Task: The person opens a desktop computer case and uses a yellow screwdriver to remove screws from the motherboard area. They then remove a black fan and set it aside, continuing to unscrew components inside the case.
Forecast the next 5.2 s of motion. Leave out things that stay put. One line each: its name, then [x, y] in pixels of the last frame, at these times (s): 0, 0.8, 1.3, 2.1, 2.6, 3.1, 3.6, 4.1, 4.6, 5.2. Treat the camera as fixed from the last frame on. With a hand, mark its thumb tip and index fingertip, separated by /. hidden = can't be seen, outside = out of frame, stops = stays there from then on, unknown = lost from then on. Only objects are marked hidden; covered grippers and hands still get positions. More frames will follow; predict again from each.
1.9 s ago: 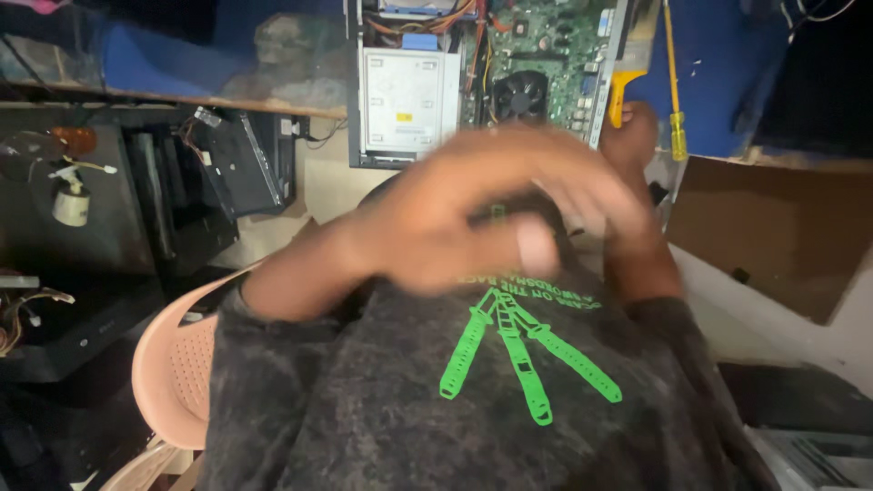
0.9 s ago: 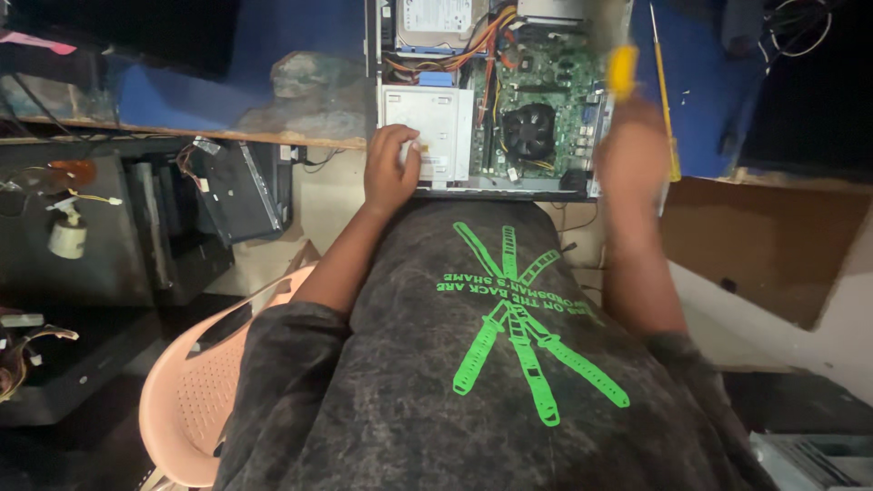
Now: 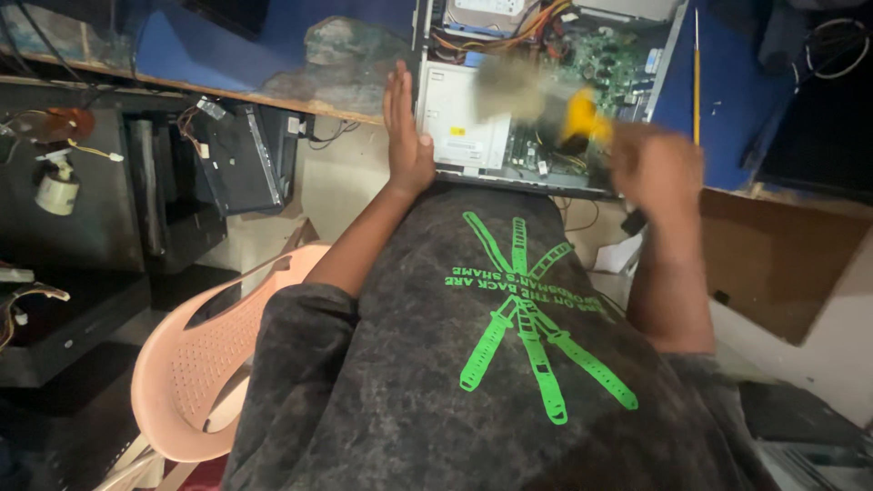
yellow-handled paintbrush: [557, 106] [735, 83] [683, 87] [695, 82] stops
open desktop computer case: [539, 75] [541, 80] [542, 79] [535, 84] [508, 65] [500, 59] [513, 72] [531, 44] stops
yellow screwdriver: [697, 93] [697, 93] [697, 93] [697, 93] [697, 93] [697, 93] [725, 116] outside outside [841, 76]
left hand: [427, 133]/[406, 75] [456, 133]/[439, 94] [386, 114]/[358, 95] [370, 111]/[362, 96] [331, 93]/[318, 80] [323, 95]/[317, 85] [416, 147]/[409, 130] [413, 147]/[402, 128] [581, 142]/[600, 116] [580, 130]/[592, 123]
right hand: [615, 143]/[610, 137] [685, 131]/[706, 124] [632, 122]/[648, 114] [594, 140]/[596, 138] [564, 130]/[566, 121] [676, 172]/[690, 174] [664, 160]/[671, 165] [763, 147]/[792, 130] [744, 162]/[780, 128] [646, 120]/[660, 88]

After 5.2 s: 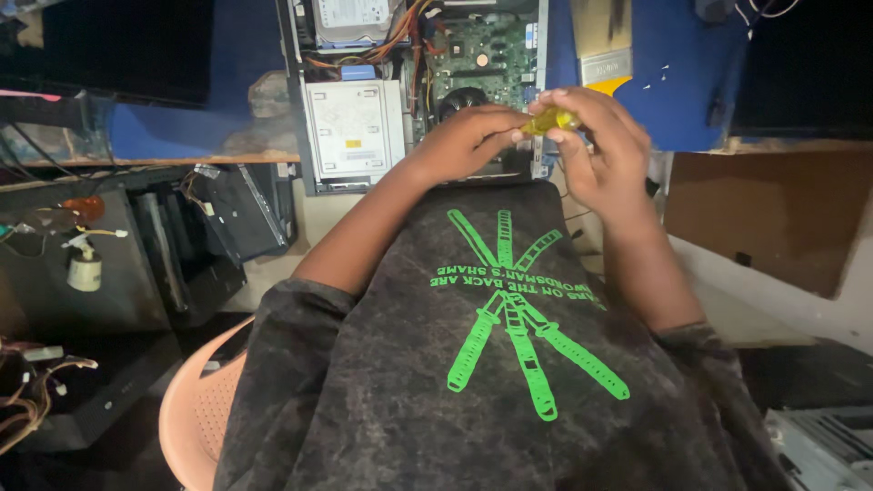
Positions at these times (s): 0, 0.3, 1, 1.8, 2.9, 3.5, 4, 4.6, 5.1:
yellow screwdriver: [543, 123] [526, 136] [501, 156] [480, 159] [502, 172] [535, 148] [519, 153] [535, 160] [511, 170]
left hand: [518, 137]/[530, 126] [516, 140]/[529, 130] [511, 153]/[515, 141] [522, 147]/[528, 138] [534, 165]/[539, 149] [527, 150]/[538, 135] [523, 157]/[532, 149] [520, 157]/[523, 147] [520, 159]/[520, 138]
right hand: [556, 124]/[557, 93] [550, 130]/[554, 105] [550, 145]/[537, 144] [532, 145]/[566, 164] [509, 190]/[570, 152] [573, 163]/[585, 136] [574, 137]/[584, 173] [578, 130]/[562, 169] [521, 167]/[537, 148]

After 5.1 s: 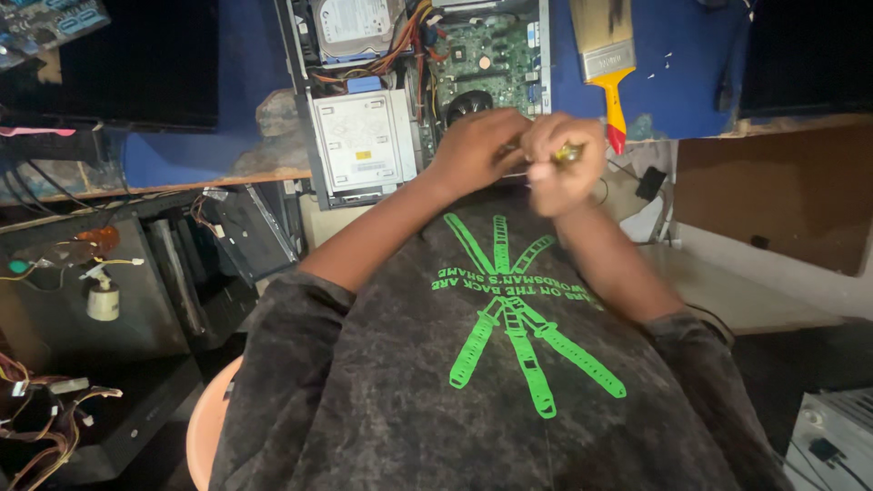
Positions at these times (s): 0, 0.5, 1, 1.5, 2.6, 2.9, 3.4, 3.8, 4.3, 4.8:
yellow screwdriver: [557, 154] [520, 134] [469, 155] [475, 157] [458, 174] [463, 162] [474, 168] [516, 185] [488, 180] [427, 107]
left hand: [529, 154]/[527, 133] [510, 145]/[506, 130] [454, 160]/[463, 148] [464, 159]/[470, 144] [464, 161]/[459, 138] [458, 164]/[466, 150] [467, 176]/[480, 157] [486, 184]/[493, 170] [492, 186]/[499, 166] [450, 121]/[469, 110]
right hand: [537, 159]/[551, 140] [512, 170]/[533, 129] [480, 135]/[488, 168] [490, 139]/[497, 164] [440, 211]/[442, 171] [471, 147]/[478, 168] [482, 179]/[500, 186] [491, 200]/[507, 169] [485, 202]/[501, 204] [486, 120]/[510, 143]

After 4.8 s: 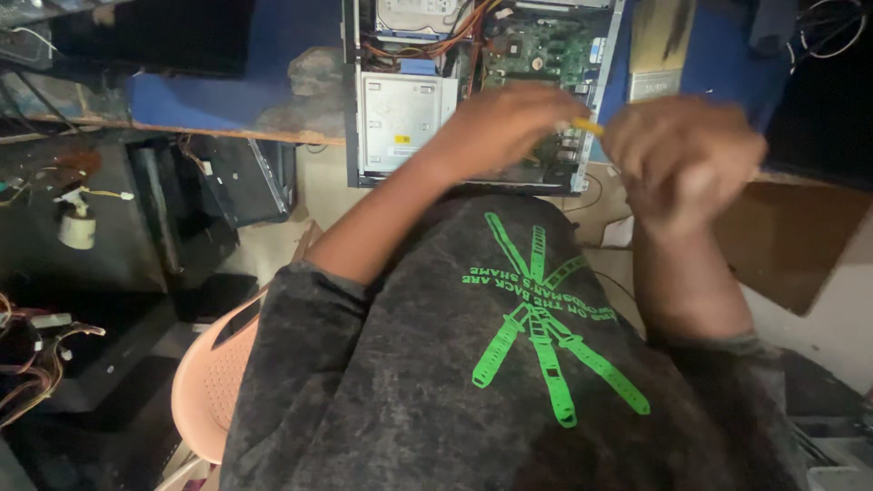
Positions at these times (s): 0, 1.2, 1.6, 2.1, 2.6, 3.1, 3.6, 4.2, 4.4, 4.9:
yellow screwdriver: [595, 128] [568, 109] [558, 109] [538, 84] [560, 93] [561, 95] [560, 68] [558, 86] [552, 79] [573, 89]
left hand: [555, 122]/[581, 116] [520, 107]/[537, 92] [519, 108]/[528, 94] [538, 97]/[546, 87] [546, 104]/[553, 92] [535, 101]/[537, 81] [537, 85]/[543, 70] [536, 101]/[549, 87] [536, 99]/[543, 75] [546, 94]/[548, 84]
right hand: [698, 177]/[667, 184] [565, 101]/[586, 81] [576, 97]/[562, 100] [575, 50]/[566, 88] [599, 73]/[580, 102] [521, 103]/[559, 82] [598, 23]/[573, 51] [591, 43]/[582, 99] [587, 81]/[576, 60] [637, 19]/[585, 94]

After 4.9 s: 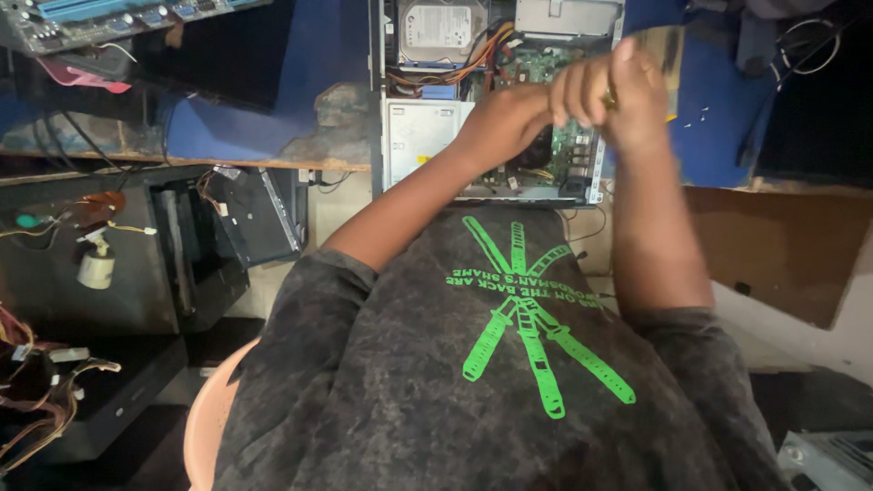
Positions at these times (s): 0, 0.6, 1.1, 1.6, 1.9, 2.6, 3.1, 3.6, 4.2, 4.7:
yellow screwdriver: [589, 101] [592, 98] [572, 98] [588, 91] [553, 106] [553, 93] [562, 87] [575, 117] [612, 97] [605, 102]
left hand: [560, 113]/[561, 104] [551, 116]/[559, 100] [548, 122]/[546, 94] [538, 112]/[540, 86] [521, 127]/[531, 115] [512, 115]/[507, 97] [516, 107]/[512, 92] [519, 125]/[523, 106] [552, 120]/[554, 108] [547, 126]/[549, 111]
right hand: [646, 33]/[600, 107] [633, 46]/[602, 115] [584, 68]/[574, 90] [552, 108]/[583, 73] [567, 72]/[553, 120] [554, 103]/[538, 95] [572, 95]/[539, 93] [550, 136]/[557, 131] [586, 101]/[599, 111] [580, 105]/[593, 117]

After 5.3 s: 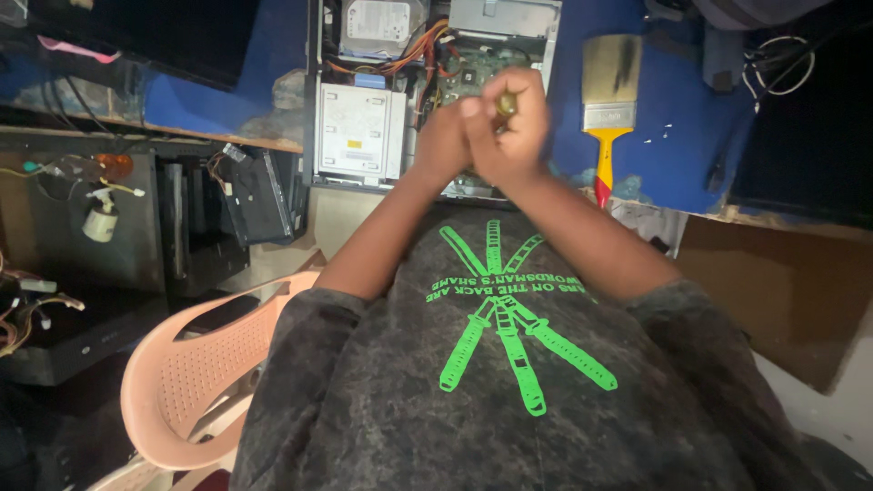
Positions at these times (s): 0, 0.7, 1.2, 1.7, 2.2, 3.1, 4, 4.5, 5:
yellow screwdriver: [505, 106] [510, 97] [500, 92] [515, 104] [521, 100] [535, 101] [538, 104] [518, 113] [542, 103]
left hand: [491, 120]/[490, 111] [501, 117]/[504, 98] [504, 112]/[508, 94] [508, 113]/[510, 99] [500, 125]/[508, 109] [515, 123]/[515, 108] [525, 121]/[538, 108] [523, 130]/[537, 124] [516, 136]/[532, 120]
right hand: [467, 106]/[490, 91] [474, 104]/[489, 92] [523, 53]/[504, 79] [521, 58]/[520, 93] [528, 82]/[522, 114] [488, 112]/[541, 87] [588, 70]/[553, 103] [553, 95]/[543, 125] [531, 84]/[537, 110]

